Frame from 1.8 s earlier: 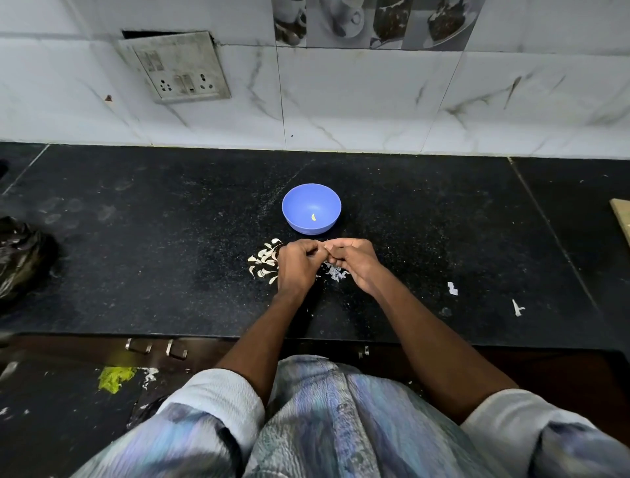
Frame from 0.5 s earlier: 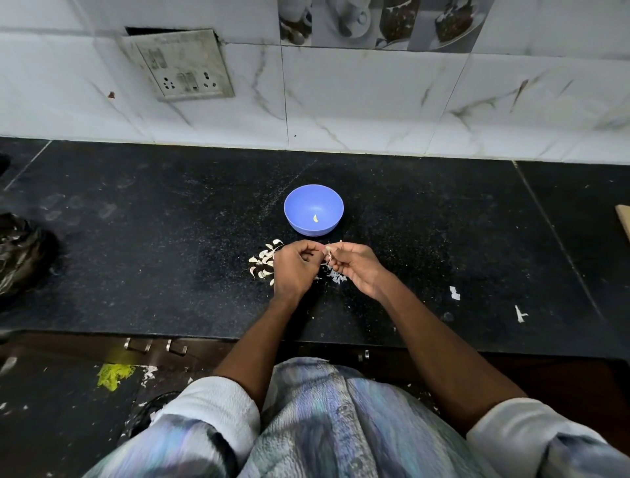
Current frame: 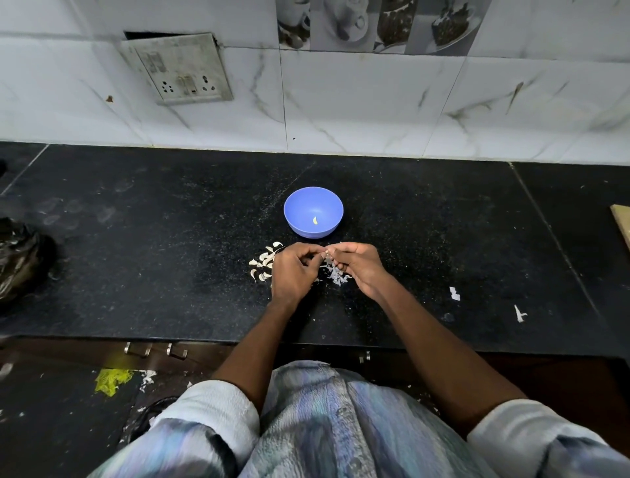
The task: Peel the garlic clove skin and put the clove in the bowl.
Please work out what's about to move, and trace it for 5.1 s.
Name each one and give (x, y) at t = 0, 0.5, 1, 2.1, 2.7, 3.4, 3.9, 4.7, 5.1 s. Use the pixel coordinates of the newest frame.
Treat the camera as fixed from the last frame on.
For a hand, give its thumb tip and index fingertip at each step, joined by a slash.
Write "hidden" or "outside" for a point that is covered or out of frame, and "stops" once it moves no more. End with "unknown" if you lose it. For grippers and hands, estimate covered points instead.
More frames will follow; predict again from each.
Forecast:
garlic clove: (327, 254) (326, 253) (328, 255) (327, 253) (327, 257) (323, 249) (324, 239) (325, 244) (325, 247)
left hand: (323, 256)/(325, 251) (318, 258)/(322, 256) (322, 264)/(327, 261) (322, 263)/(320, 262) (315, 258)/(318, 259) (321, 251)/(324, 249) (322, 242)/(323, 241) (324, 246)/(323, 243) (323, 249)/(322, 240)
right hand: (329, 253)/(326, 252) (329, 260)/(323, 251) (329, 260)/(327, 253) (330, 260)/(323, 254) (331, 260)/(329, 239) (328, 250)/(324, 246) (325, 240)/(324, 238) (326, 247)/(323, 242) (325, 251)/(321, 246)

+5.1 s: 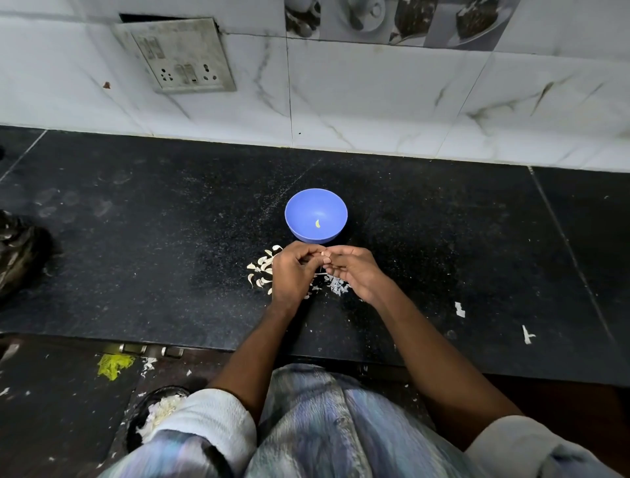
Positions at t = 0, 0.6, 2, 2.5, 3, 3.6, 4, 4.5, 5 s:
right hand: (326, 261)/(322, 255) (325, 260)/(324, 259) (330, 263)/(326, 265) (335, 264)/(328, 267) (332, 262)/(327, 263) (339, 257)/(333, 258) (330, 263)/(327, 260) stops

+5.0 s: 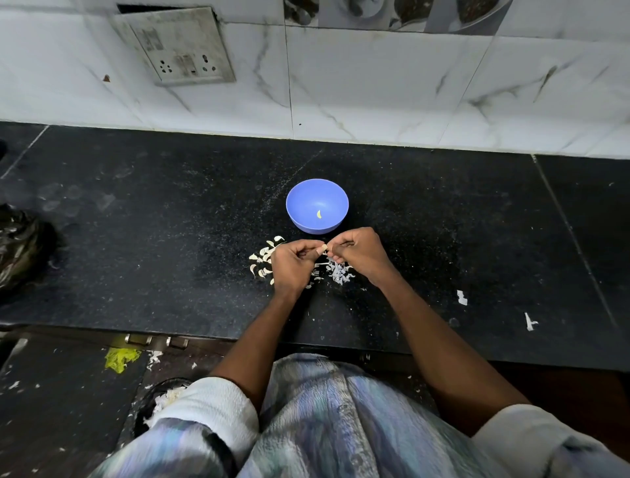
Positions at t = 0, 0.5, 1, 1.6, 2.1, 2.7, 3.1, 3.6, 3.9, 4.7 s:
left hand: (321, 251)/(321, 245) (325, 252)/(325, 247) (324, 253)/(325, 248) (323, 253)/(325, 248) (320, 254)/(322, 248) (318, 252)/(321, 245) (316, 252)/(317, 244) (325, 258)/(327, 249) (317, 257)/(324, 254) (313, 261)/(315, 263)

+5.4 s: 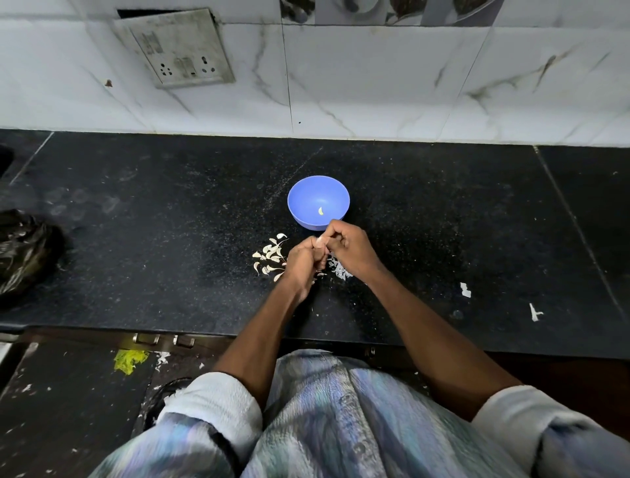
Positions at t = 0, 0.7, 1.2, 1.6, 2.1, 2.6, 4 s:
left hand: (315, 258)/(322, 255) (326, 252)/(328, 246) (322, 250)/(321, 247) (324, 250)/(323, 246) (326, 250)/(325, 249) (322, 264)/(326, 257) (321, 253)/(325, 245)
right hand: (327, 245)/(325, 245) (336, 259)/(331, 255) (340, 255)/(335, 246) (329, 251)/(329, 249) (331, 251)/(329, 248) (331, 254)/(329, 253) (333, 248)/(330, 243)

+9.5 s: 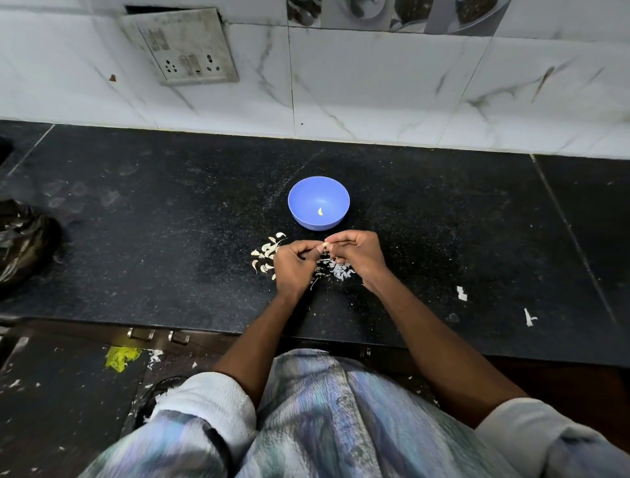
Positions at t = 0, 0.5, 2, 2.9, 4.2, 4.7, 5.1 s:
garlic clove: (326, 244) (328, 246) (329, 240) (319, 216) stops
garlic clove: hidden hidden hidden hidden (297, 254) (309, 249) (314, 247)
left hand: (321, 249)/(322, 245) (321, 251)/(324, 247) (315, 251)/(319, 245) (255, 248)/(267, 236) (292, 249)/(298, 251) (308, 253)/(310, 248) (312, 249)/(314, 244)
right hand: (331, 251)/(328, 244) (331, 250)/(331, 247) (333, 243)/(332, 239) (294, 258)/(283, 254) (297, 257)/(301, 255) (318, 249)/(315, 249) (321, 248)/(317, 249)

